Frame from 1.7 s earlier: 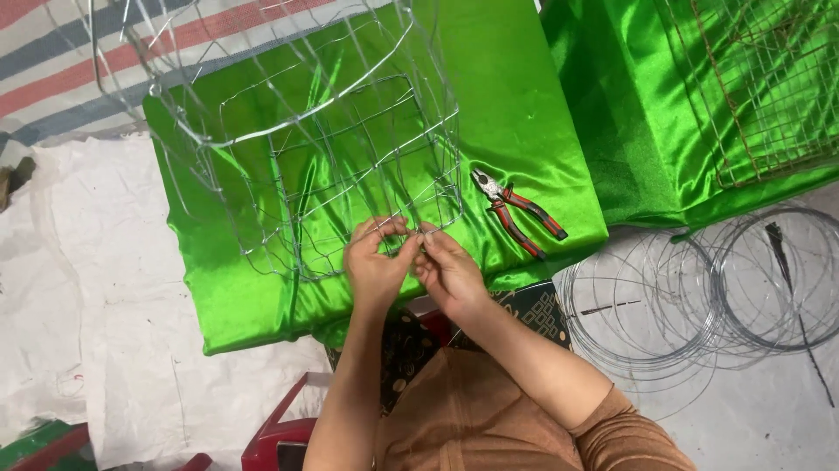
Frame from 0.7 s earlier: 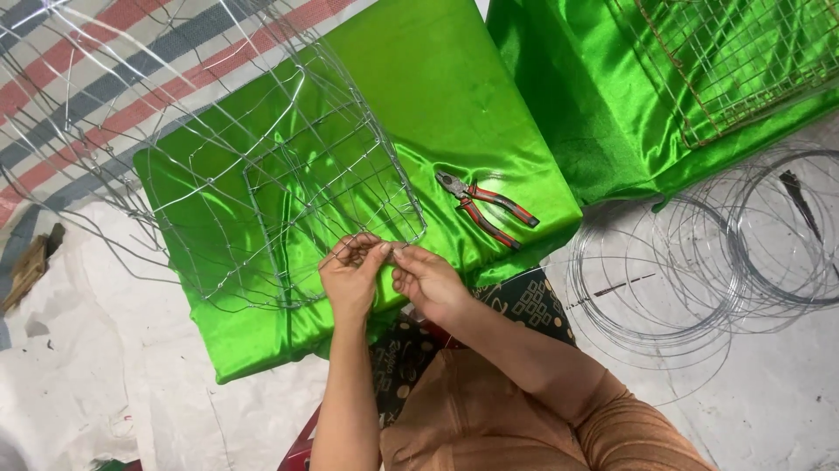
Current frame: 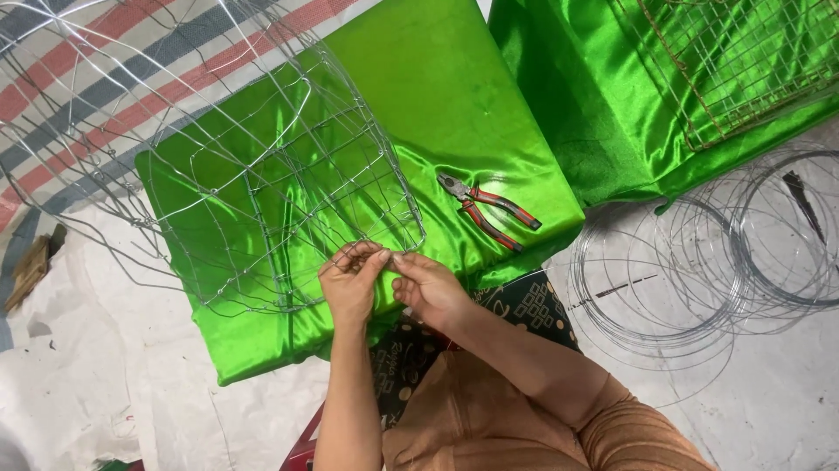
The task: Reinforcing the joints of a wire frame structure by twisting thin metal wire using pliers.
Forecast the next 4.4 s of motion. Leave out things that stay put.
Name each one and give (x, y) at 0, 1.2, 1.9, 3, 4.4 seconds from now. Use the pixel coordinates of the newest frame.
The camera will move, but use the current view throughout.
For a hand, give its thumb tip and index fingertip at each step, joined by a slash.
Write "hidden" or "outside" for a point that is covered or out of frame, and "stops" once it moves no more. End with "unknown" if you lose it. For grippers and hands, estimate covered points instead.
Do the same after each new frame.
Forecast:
silver wire cage frame: (256, 157) (254, 164) (263, 163) (276, 190) (265, 190)
left hand: (392, 251)/(379, 247) (389, 252)/(383, 250) (375, 255)/(372, 248) (370, 309)/(350, 292) (341, 256)/(355, 242)
right hand: (396, 258)/(397, 259) (395, 256)/(404, 261) (414, 275)/(414, 252) (376, 255)/(378, 247) (369, 258)/(376, 253)

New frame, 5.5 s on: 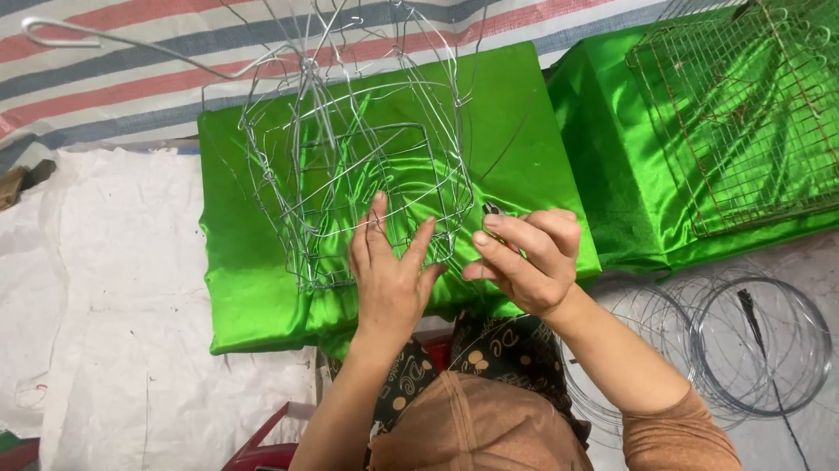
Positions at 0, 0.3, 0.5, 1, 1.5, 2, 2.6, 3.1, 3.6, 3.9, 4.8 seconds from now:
silver wire cage frame: (357, 164) (362, 162) (360, 163) (358, 149) (359, 137) (348, 135) (343, 132) (345, 128) (346, 134) (344, 132) (338, 131)
thin tying wire strand: (469, 262) (476, 264) (476, 271) (443, 219) (416, 193) (424, 205) (411, 182) (412, 189) (418, 192) (412, 191) (404, 198)
left hand: (446, 258)/(433, 219) (447, 264)/(433, 224) (446, 265)/(429, 223) (438, 257)/(426, 222) (414, 225)/(414, 228) (417, 220)/(406, 192) (408, 219)/(399, 228) (417, 212)/(408, 215) (414, 223)/(408, 228) (415, 224)/(409, 211) (403, 226)/(402, 208)
right hand: (467, 271)/(472, 239) (455, 275)/(456, 235) (462, 290)/(464, 253) (445, 235)/(442, 213) (426, 193)/(429, 212) (446, 212)/(430, 203) (438, 190)/(413, 157) (425, 194)/(410, 166) (432, 202)/(414, 173) (421, 198)/(410, 174) (426, 214)/(406, 192)

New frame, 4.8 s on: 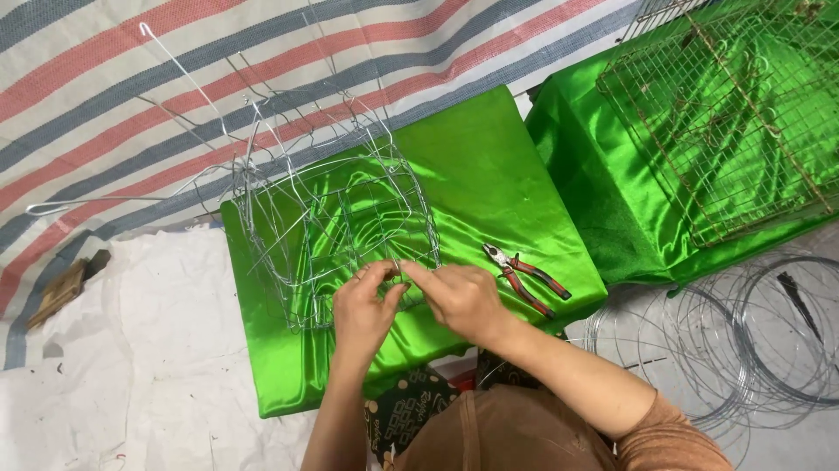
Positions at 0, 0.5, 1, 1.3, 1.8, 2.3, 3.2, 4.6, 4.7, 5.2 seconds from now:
thin tying wire strand: (399, 268) (398, 278) (402, 280) (404, 272) (418, 278) (411, 280) (432, 335) (456, 337) (461, 335) (460, 331)
left hand: (404, 288)/(400, 274) (403, 285)/(398, 280) (408, 286)/(398, 286) (408, 285)/(398, 286) (403, 276)/(400, 285) (399, 273)/(400, 282) (387, 271)/(388, 247) (386, 276)/(391, 255) (386, 275)/(391, 253) (385, 276)/(388, 266)
right hand: (420, 279)/(400, 263) (409, 288)/(397, 278) (404, 283)/(404, 278) (405, 277)/(405, 273) (417, 291)/(427, 298) (414, 287)/(426, 298) (436, 339)/(450, 355) (436, 347)/(430, 319) (440, 337)/(431, 312) (438, 322)/(430, 309)

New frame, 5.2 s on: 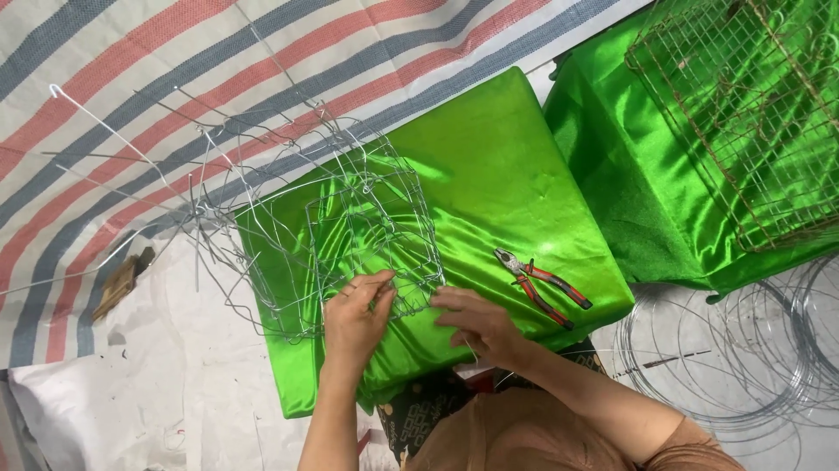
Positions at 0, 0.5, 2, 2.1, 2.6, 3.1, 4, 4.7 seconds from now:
silver wire cage frame: (325, 232) (331, 228) (342, 221) (341, 217) (333, 228) (326, 231) (323, 231) (330, 235)
thin tying wire strand: (469, 348) (397, 321) (422, 278) (421, 276) (424, 277) (443, 285) (441, 271) (376, 276)
left hand: (390, 290)/(393, 281) (391, 282)/(398, 274) (395, 287)/(399, 277) (397, 286)/(402, 277) (402, 282)/(401, 265) (401, 278)/(398, 264) (393, 292)/(396, 274) (392, 281)/(396, 280)
right hand: (446, 339)/(438, 324) (401, 353)/(405, 375) (416, 289)/(431, 298) (415, 290)/(430, 297) (415, 283)/(426, 294) (429, 293)/(426, 284) (463, 266)/(454, 291) (395, 265)/(374, 272)

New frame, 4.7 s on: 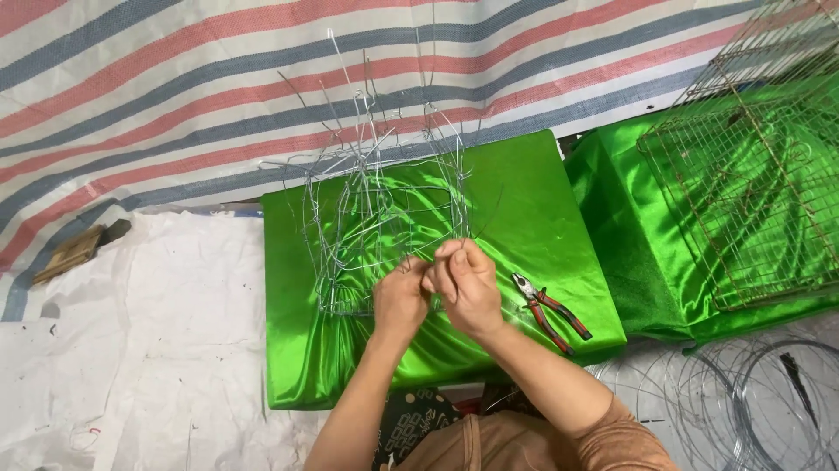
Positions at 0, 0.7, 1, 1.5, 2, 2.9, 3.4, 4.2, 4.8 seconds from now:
silver wire cage frame: (387, 222) (385, 211) (382, 216) (383, 218) (388, 217) (391, 207) (385, 211) (393, 208) (383, 201)
thin tying wire strand: (439, 259) (405, 244) (400, 219) (384, 200) (457, 262) (435, 264) (428, 262) (442, 271) (434, 260)
left hand: (433, 276)/(436, 276) (428, 265)/(428, 267) (432, 264)/(436, 267) (439, 264)/(435, 267) (443, 268)/(445, 265) (439, 259)/(440, 266) (437, 259)/(439, 263) (434, 250)/(438, 248) (432, 261)/(438, 249)
right hand: (458, 252)/(439, 255) (414, 242)/(402, 244) (404, 210)/(398, 213) (383, 202)/(380, 192) (459, 268)/(462, 259) (443, 276)/(439, 254) (429, 262)/(427, 260) (441, 286)/(446, 268) (434, 272)/(437, 264)

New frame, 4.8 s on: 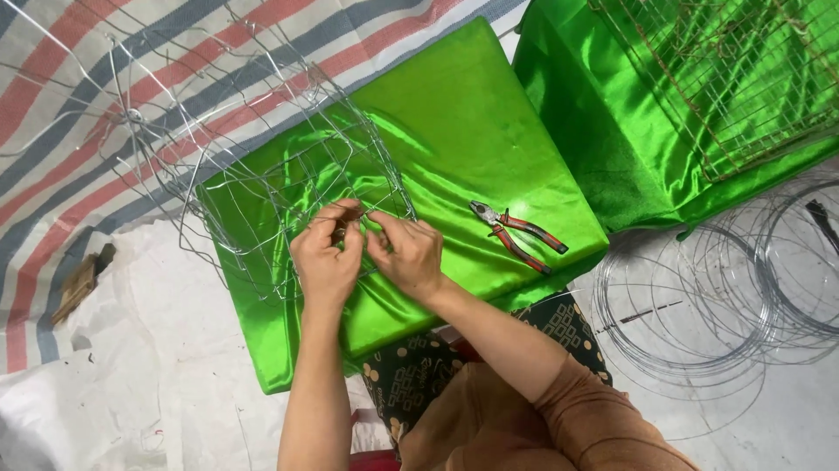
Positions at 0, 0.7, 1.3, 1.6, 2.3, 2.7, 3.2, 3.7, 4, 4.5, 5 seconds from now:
red and black pliers: (514, 232) (512, 230) (401, 290) (383, 280) (388, 267) (390, 269) (390, 267) (389, 269) (390, 271) (385, 277) (393, 268)
left hand: (352, 223)/(355, 209) (352, 209)/(358, 216) (348, 211)/(356, 217) (345, 211)/(354, 219) (348, 210)/(354, 214) (348, 209)/(344, 191) (346, 209)/(356, 213) (342, 210)/(351, 212) (345, 209)/(356, 214) stops
right hand: (369, 231)/(370, 222) (515, 252)/(525, 242) (417, 337)/(391, 311) (397, 332)/(363, 293) (404, 323)/(366, 288) (412, 318)/(371, 282) (419, 297)/(373, 269) (412, 298)/(388, 283) (411, 304)/(382, 284) (407, 326)/(382, 298) (427, 306)/(386, 276)

